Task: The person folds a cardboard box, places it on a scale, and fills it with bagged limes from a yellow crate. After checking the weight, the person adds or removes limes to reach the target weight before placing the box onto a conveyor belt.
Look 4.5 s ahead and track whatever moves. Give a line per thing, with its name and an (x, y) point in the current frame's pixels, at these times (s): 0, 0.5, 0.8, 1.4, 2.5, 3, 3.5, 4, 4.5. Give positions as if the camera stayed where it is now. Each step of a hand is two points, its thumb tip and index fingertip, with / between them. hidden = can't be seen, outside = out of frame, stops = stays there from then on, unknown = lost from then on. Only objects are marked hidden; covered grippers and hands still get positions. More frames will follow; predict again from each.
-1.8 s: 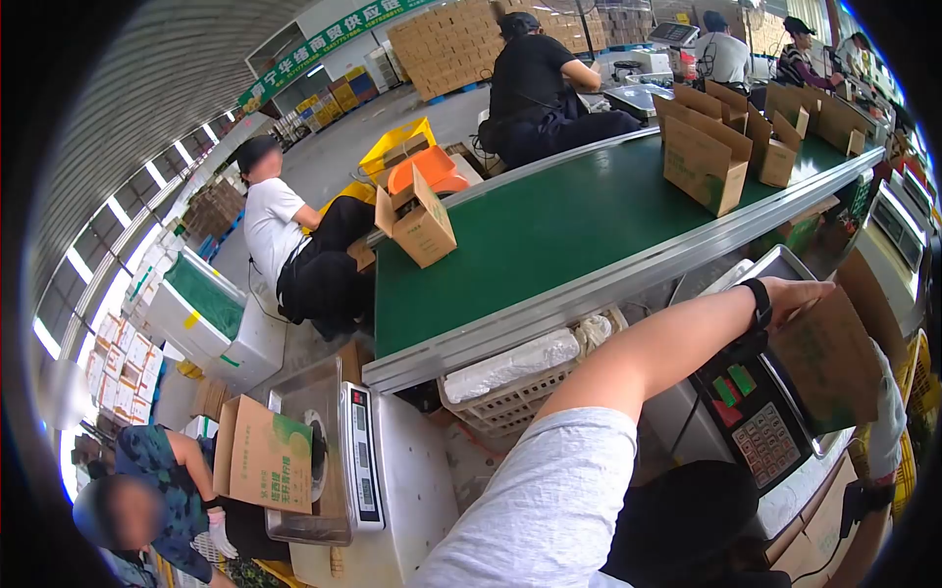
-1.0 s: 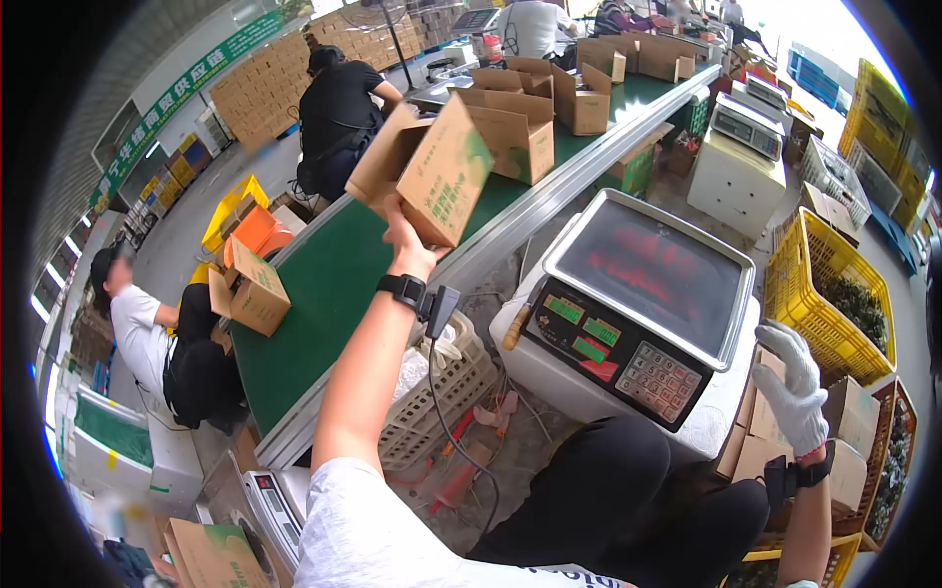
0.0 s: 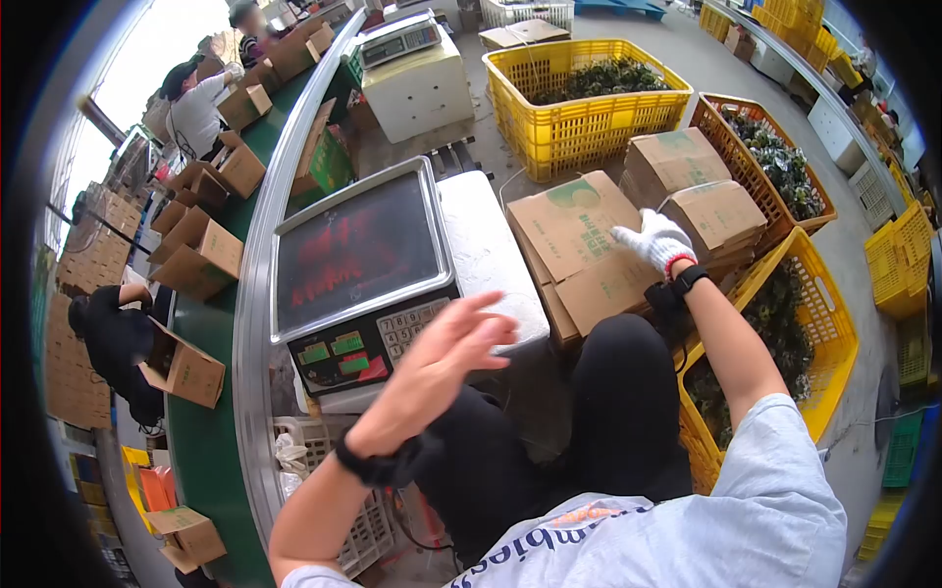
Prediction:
cardboard box with green print: (586, 250) (592, 227) (612, 243) (622, 230) (638, 244) (643, 255) (662, 254) (654, 255) (728, 229)
left hand: (482, 311)/(491, 291) (576, 227)/(543, 250) (562, 178)/(494, 162) (590, 201)/(547, 168) (619, 236)/(609, 216) (609, 223)/(579, 192) (623, 263)/(630, 186) (640, 308)/(671, 203) (684, 250)/(683, 165)
right hand: (618, 231)/(647, 218) (643, 203)/(653, 177) (664, 216)/(649, 179) (629, 156)/(646, 154) (699, 223)/(689, 198) (703, 255)/(681, 214) (708, 271)/(698, 229) (703, 256)/(714, 212) (781, 298)/(785, 277)

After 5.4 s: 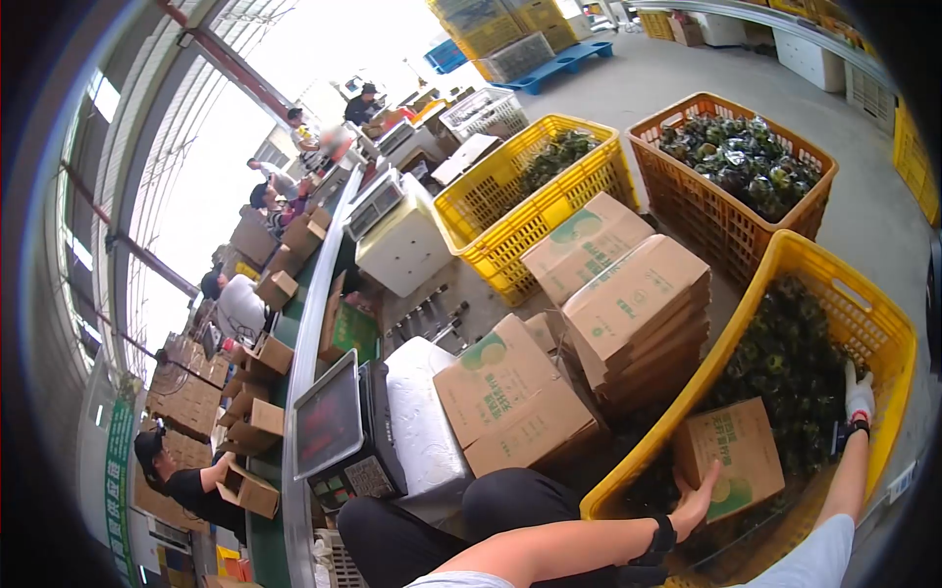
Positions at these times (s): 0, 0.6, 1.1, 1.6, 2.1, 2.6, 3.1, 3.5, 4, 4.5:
cardboard box with green print: (729, 459) (732, 457) (732, 460) (732, 457) (728, 460) (729, 463) (730, 461) (728, 464) (748, 451) (735, 426)
left hand: (716, 459)/(673, 469) (719, 461)/(678, 468) (719, 459)/(679, 464) (711, 458)/(678, 467) (708, 458)/(683, 466) (711, 461)/(680, 467) (711, 457)/(677, 462) (712, 458)/(677, 461) (709, 452)/(687, 464) (639, 468)/(719, 454)
right hand: (849, 370)/(866, 368) (808, 404)/(835, 388) (800, 424)/(808, 402) (787, 407)/(775, 399) (830, 366)/(851, 361) (813, 387)/(832, 386) (802, 408)/(818, 401) (797, 428)/(791, 408) (801, 424)/(797, 412) outside/(679, 452)

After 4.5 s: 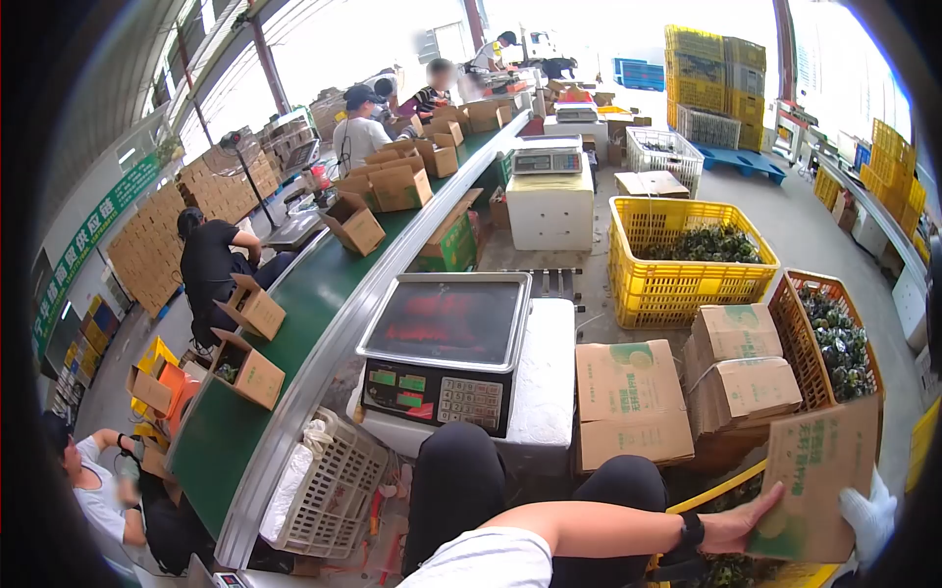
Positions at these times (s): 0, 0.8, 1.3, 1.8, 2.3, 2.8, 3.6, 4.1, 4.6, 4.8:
cardboard box with green print: (817, 482) (441, 297) (430, 304) (429, 300) stops
left hand: (774, 485)/(795, 500) (424, 331)/(449, 324) (385, 298)/(377, 279) (379, 261)/(375, 253) (363, 283)/(364, 280) (438, 283)/(441, 268) (596, 462)/(603, 448) (553, 419)/(569, 405) (362, 251)/(395, 251) (368, 253)/(395, 253)
right hand: (848, 501)/(853, 450) (397, 290)/(402, 263) (395, 306)/(395, 275) (722, 361)/(723, 360) (686, 532)/(692, 519) (666, 538)/(682, 537) (773, 478)/(774, 474) (682, 518)/(690, 494) (458, 306)/(472, 250) (456, 300)/(465, 252)

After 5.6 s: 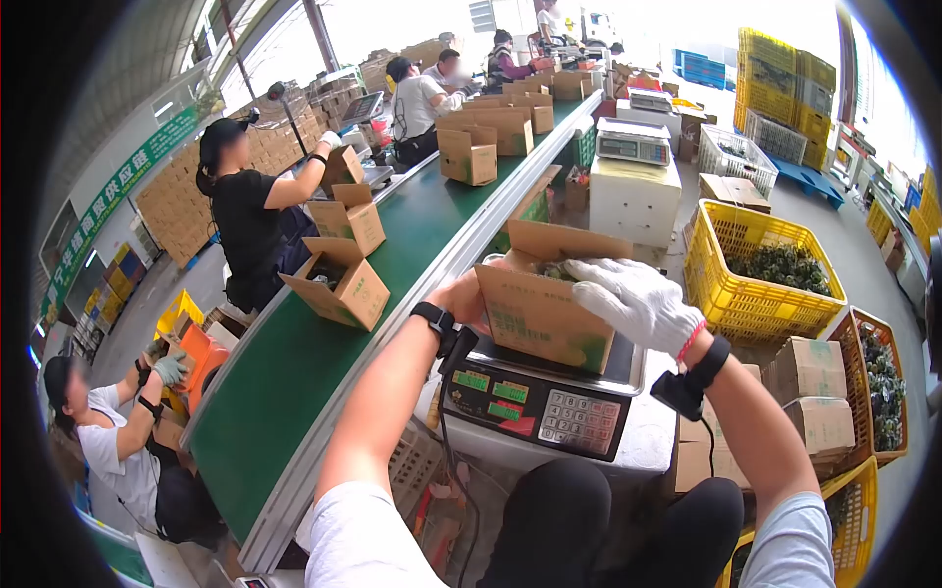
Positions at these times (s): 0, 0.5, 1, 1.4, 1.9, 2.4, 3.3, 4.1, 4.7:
cardboard box with green print: (552, 301) (556, 299) (559, 299) (568, 298) (279, 344) (297, 340) hidden hidden hidden
cardboard box with green print: (709, 438) (709, 438) (709, 438) (709, 438) (709, 438) (723, 424) (765, 425) (787, 402) (774, 417)
left hand: (507, 263)/(522, 286) (503, 259)/(525, 288) (514, 260)/(534, 296) (514, 270)/(534, 300) (256, 381)/(286, 366) (284, 334)/(296, 354) (770, 377)/(736, 333) (769, 373)/(747, 329) (748, 405)/(741, 381)
right hand: (585, 299)/(581, 268) (590, 314)/(572, 276) (586, 325)/(593, 296) (614, 336)/(617, 295) (798, 403)/(796, 393) (741, 430)/(767, 426) (781, 415)/(796, 392) (806, 358)/(809, 364) (825, 395)/(821, 374)

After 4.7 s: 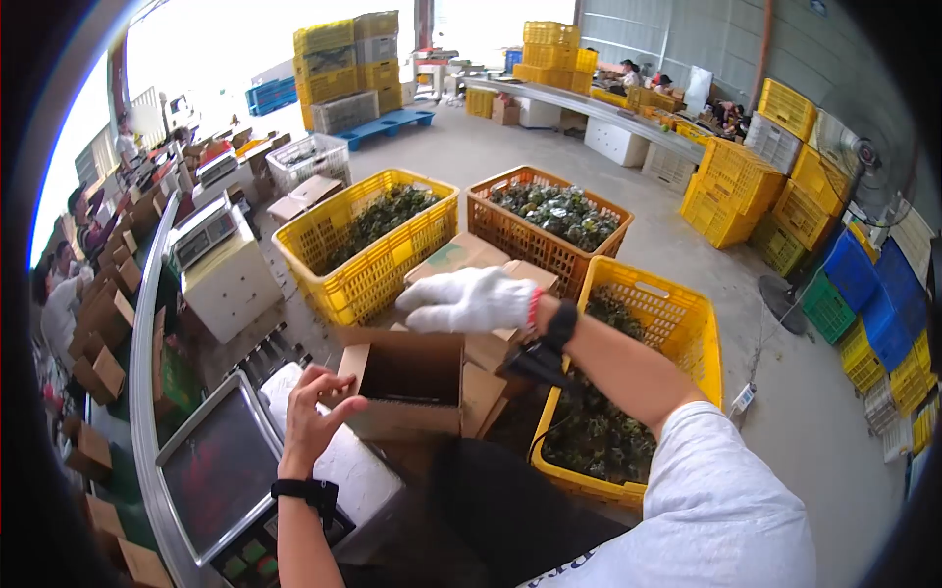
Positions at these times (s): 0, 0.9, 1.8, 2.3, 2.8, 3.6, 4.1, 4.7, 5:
cardboard box with green print: (405, 382) (390, 400) (440, 361) (624, 389) (601, 419) (633, 387) (359, 388) (171, 479) (171, 482)
left hand: (367, 402)/(349, 386) (367, 393)/(334, 343) (416, 394)/(415, 314) (626, 374)/(580, 361) (602, 402)/(558, 405) (612, 376)/(611, 404) (309, 441)/(372, 379) (159, 492)/(159, 488) (133, 470)/(142, 470)
right hand: (419, 327)/(411, 306) (438, 390)/(415, 382) (634, 369)/(632, 359) (653, 400)/(665, 407) (654, 417)/(641, 416) (673, 348)/(655, 352) (387, 406)/(348, 383) (155, 488)/(171, 458) (152, 479)/(155, 465)

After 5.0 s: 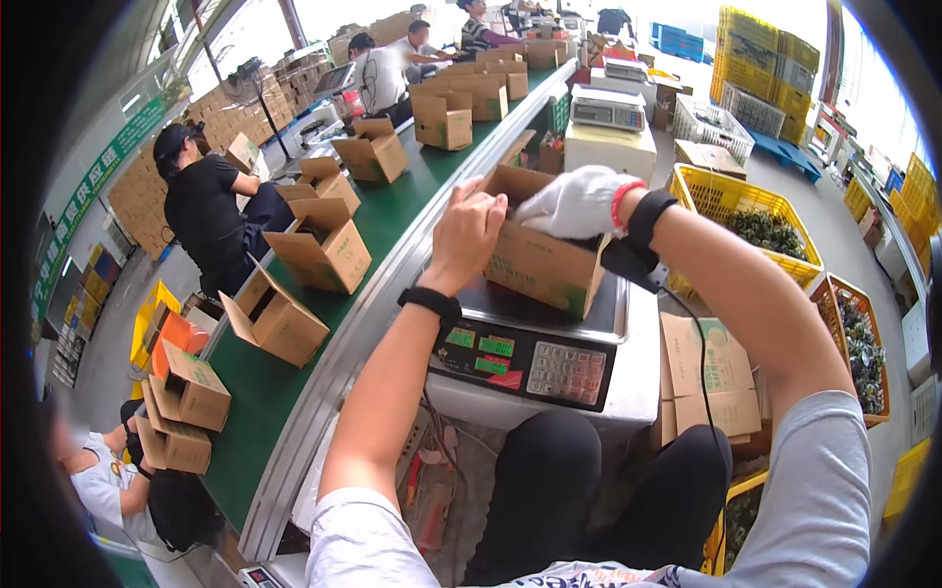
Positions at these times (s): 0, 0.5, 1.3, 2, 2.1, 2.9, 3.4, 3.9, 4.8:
left hand: (504, 199)/(499, 207) (512, 167)/(503, 182) (457, 165)/(460, 178) (488, 207)/(486, 188) (490, 211)/(486, 193) (494, 208)/(496, 231) (493, 208)/(495, 226) (493, 206)/(487, 207) (421, 211)/(433, 203)
right hand: (528, 222)/(525, 217) (740, 330)/(737, 326) (745, 393)/(743, 389) (565, 239)/(550, 231) (574, 239)/(566, 233) (546, 239)/(531, 228) (553, 231)/(528, 219) (550, 214)/(531, 204) (591, 225)/(575, 210)

